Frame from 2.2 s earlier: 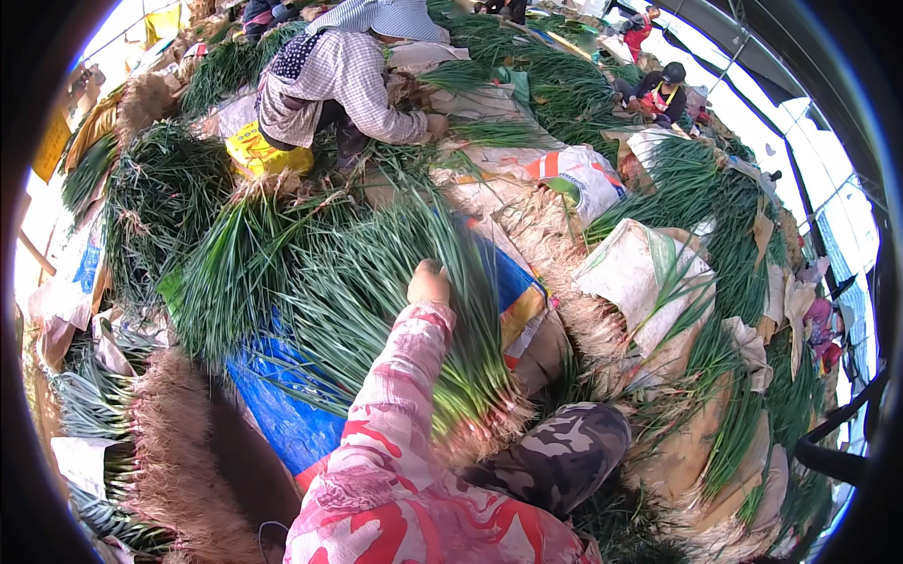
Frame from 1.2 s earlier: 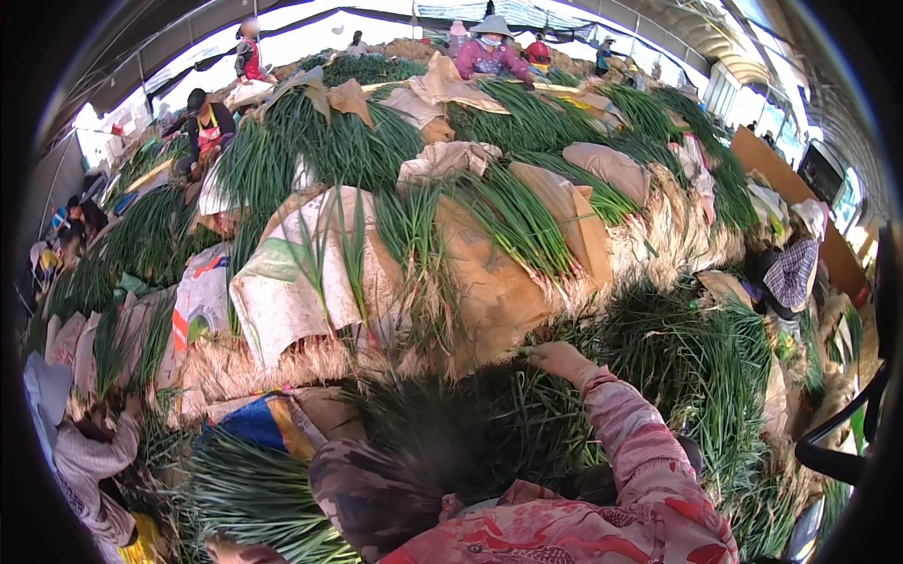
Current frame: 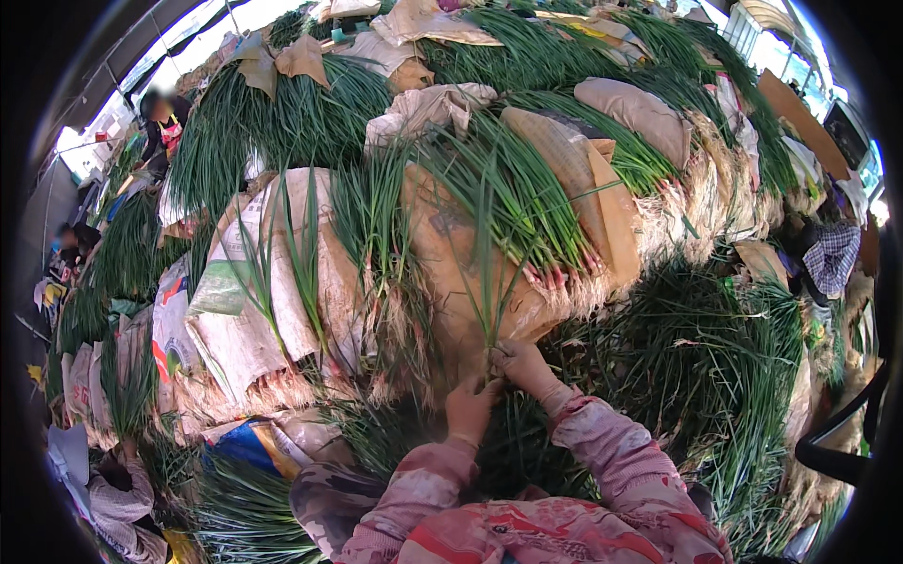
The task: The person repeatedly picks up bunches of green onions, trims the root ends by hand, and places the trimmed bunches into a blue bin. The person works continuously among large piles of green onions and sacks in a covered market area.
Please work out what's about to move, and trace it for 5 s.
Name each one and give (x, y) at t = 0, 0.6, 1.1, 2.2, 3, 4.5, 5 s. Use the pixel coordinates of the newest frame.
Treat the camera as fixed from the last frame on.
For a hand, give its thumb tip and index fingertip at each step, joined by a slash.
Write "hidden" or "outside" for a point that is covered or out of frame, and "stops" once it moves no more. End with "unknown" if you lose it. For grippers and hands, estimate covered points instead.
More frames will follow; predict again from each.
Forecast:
bunch of green onions: (488, 296) (424, 282) (421, 310) (430, 324) (423, 329) (426, 317) (448, 319)
left hand: (493, 378)/(490, 381) (472, 362)/(485, 366) (462, 359)/(476, 360) (461, 366)/(471, 365) (468, 366)/(482, 367) (483, 369)/(491, 370) (485, 373)/(496, 384)
right hand: (492, 354)/(495, 355) (520, 379)/(523, 370) (479, 390)/(487, 381) (570, 292)/(559, 294) (485, 399)/(491, 394) (505, 365)/(509, 358) (492, 352)/(489, 354)

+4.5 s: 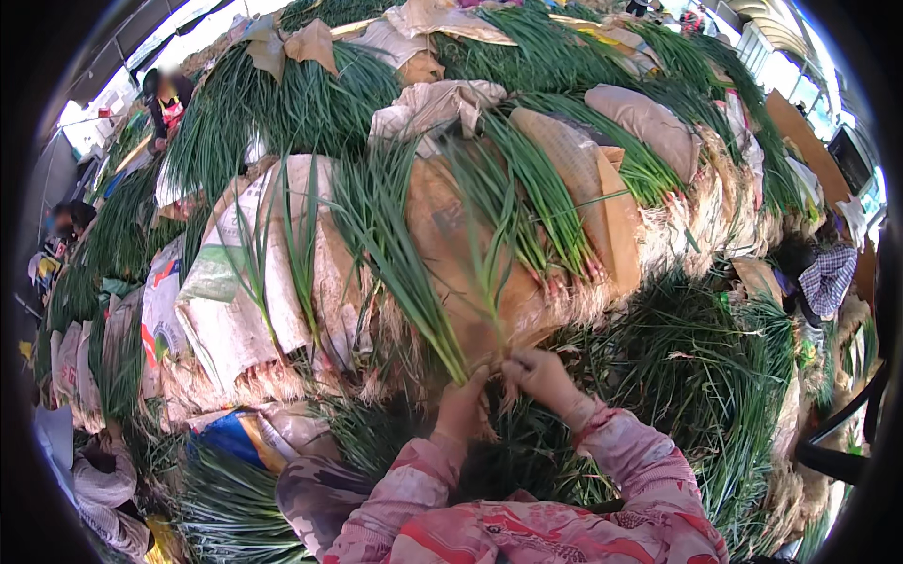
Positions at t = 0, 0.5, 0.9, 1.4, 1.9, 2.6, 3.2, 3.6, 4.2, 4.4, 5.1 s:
bunch of green onions: (427, 313) (449, 317) (450, 317) (426, 309) (426, 311) (440, 317) (436, 314) (423, 305) (409, 304) (409, 309) (426, 318)
left hand: (482, 370)/(489, 372) (484, 374)/(493, 386) (487, 378)/(492, 396) (485, 375)/(487, 380) (483, 369)/(489, 366) (495, 383)/(496, 390) (487, 380)/(490, 384) (481, 372)/(482, 384) (472, 367)/(480, 364) (471, 366)/(479, 370) (476, 386)/(484, 396)
right hand: (504, 367)/(508, 360) (491, 354)/(488, 355) (497, 342)/(486, 340) (532, 346)/(534, 334) (507, 376)/(509, 365) (521, 318)/(520, 311) (546, 322)/(542, 316) (551, 267)/(553, 267) (534, 291)/(542, 284) (502, 323)/(514, 320) (516, 335)/(507, 339)

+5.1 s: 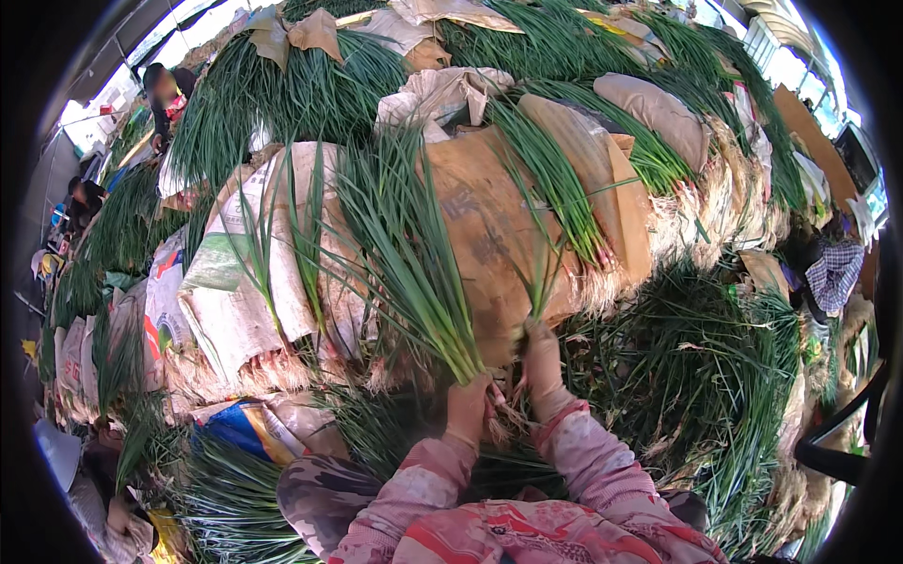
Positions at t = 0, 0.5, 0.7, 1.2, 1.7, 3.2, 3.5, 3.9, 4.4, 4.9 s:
bunch of green onions: (435, 307) (426, 306) (423, 305) (426, 300) (414, 310) (436, 311) (436, 313) (430, 302) (436, 305) (445, 312)
left hand: (485, 377)/(493, 387) (483, 372)/(487, 368) (489, 365)/(492, 357) (498, 364)/(498, 353) (487, 358)/(490, 344) (496, 369)/(496, 379) (491, 369)/(493, 376) (485, 362)/(490, 373) (493, 359)/(501, 363) (499, 369)/(503, 377)
right hand: (526, 324)/(517, 328) (558, 370)/(556, 359) (559, 283)/(560, 274) (591, 269)/(594, 260) (548, 385)/(549, 378) (519, 321)/(511, 319) (502, 362)/(503, 353) (565, 379)/(564, 366) (533, 343)/(531, 330) (501, 327)/(502, 316)

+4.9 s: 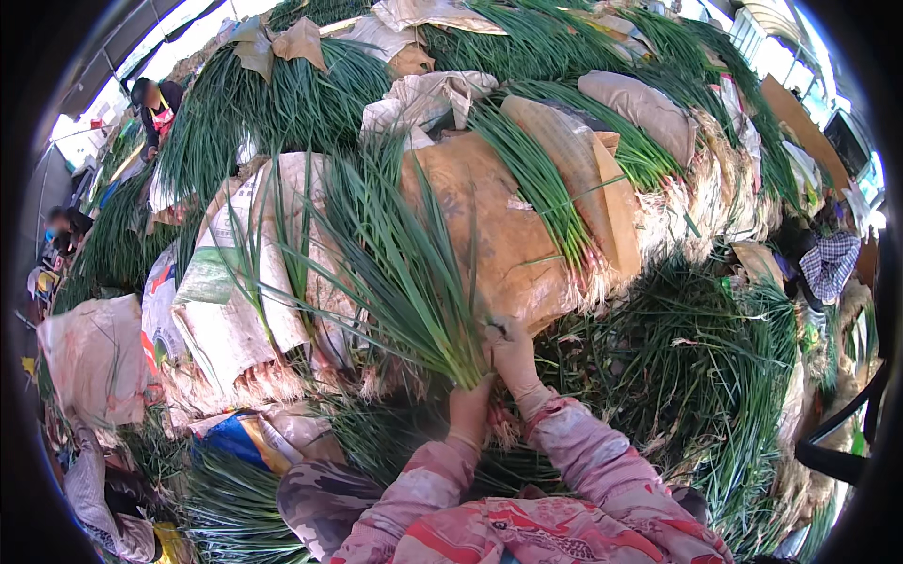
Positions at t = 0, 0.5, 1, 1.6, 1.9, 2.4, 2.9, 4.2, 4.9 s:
bunch of green onions: (432, 317) (427, 317) (437, 320) (430, 320) (404, 314) (415, 313) (430, 316) (427, 311) (443, 324)
left hand: (489, 373)/(493, 380) (488, 376)/(488, 380) (487, 378)/(498, 385) (479, 376)/(484, 383) (476, 368)/(476, 369) (487, 364)/(491, 363) (485, 378)/(493, 382) (488, 369)/(492, 367) (495, 377)/(494, 387)
right hand: (489, 330)/(490, 319) (484, 336)/(487, 320) (530, 320)/(522, 314) (501, 344)/(495, 342) (537, 349)/(536, 339) (527, 326)/(524, 311) (488, 338)/(477, 343) (533, 321)/(537, 320) (519, 336)/(508, 342)

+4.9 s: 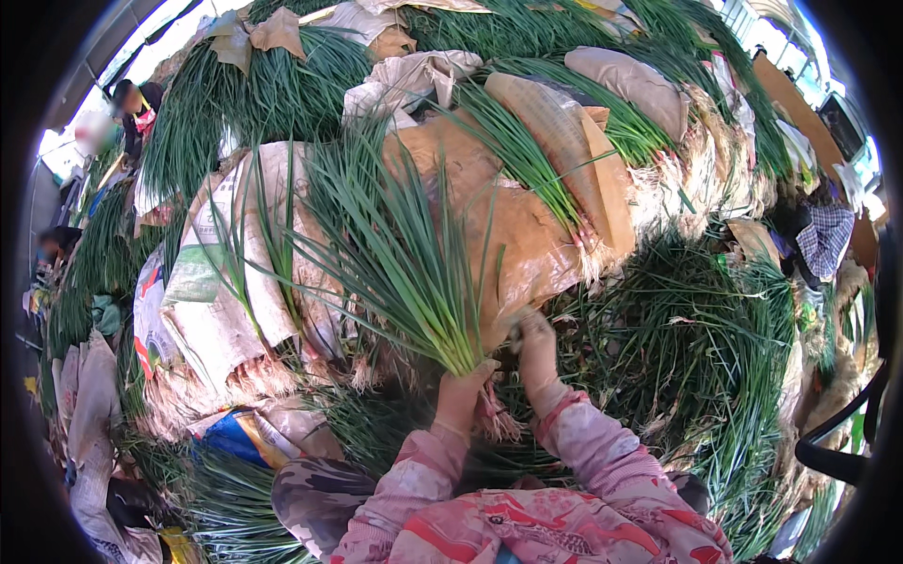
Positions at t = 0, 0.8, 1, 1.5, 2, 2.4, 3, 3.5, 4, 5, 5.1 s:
bunch of green onions: (435, 307) (428, 288) (413, 293) (425, 303) (428, 295) (434, 298) (443, 294) (426, 291) (406, 291) (399, 291) (398, 300)
left hand: (490, 361)/(489, 371) (487, 352)/(491, 356) (477, 349)/(482, 353) (480, 356)/(491, 366) (487, 364)/(492, 373) (488, 361)/(492, 369) (503, 360)/(508, 368) (494, 349)/(496, 345) (482, 341)/(485, 346) (470, 340)/(477, 332) (465, 341)/(475, 335)
right hand: (514, 318)/(504, 324) (570, 244)/(577, 244) (528, 292)/(534, 285) (488, 318)/(482, 323) (476, 326)/(482, 322) (482, 326)/(483, 323) (563, 274)/(550, 274) (546, 274)/(546, 264) (552, 249)/(553, 244) (528, 269)/(533, 265) (493, 339)/(495, 327)

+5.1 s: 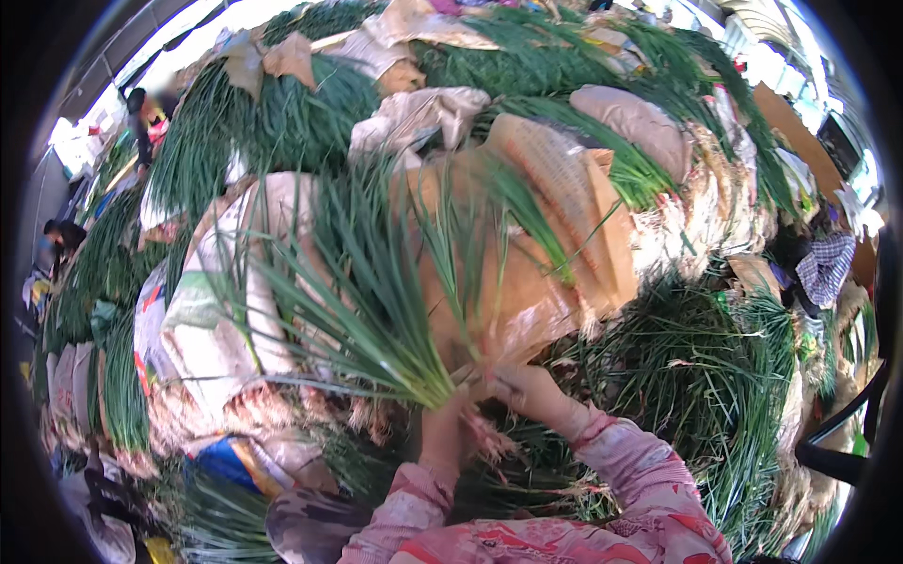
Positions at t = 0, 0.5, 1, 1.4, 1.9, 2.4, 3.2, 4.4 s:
bunch of green onions: (395, 345) (403, 347) (403, 363) (389, 360) (375, 352) (403, 354) (400, 340) (331, 370)
left hand: (462, 388)/(471, 382) (460, 405)/(466, 413) (457, 421)/(458, 418) (455, 415)/(457, 412) (448, 405)/(453, 394) (460, 410)/(465, 419) (460, 403)/(464, 400) (417, 409)/(416, 400)
right hand: (490, 386)/(491, 374) (463, 393)/(464, 386) (502, 356)/(489, 352) (512, 313)/(518, 311) (485, 359)/(491, 351) (460, 391)/(460, 382) (573, 289)/(577, 288) (443, 329)/(446, 303)

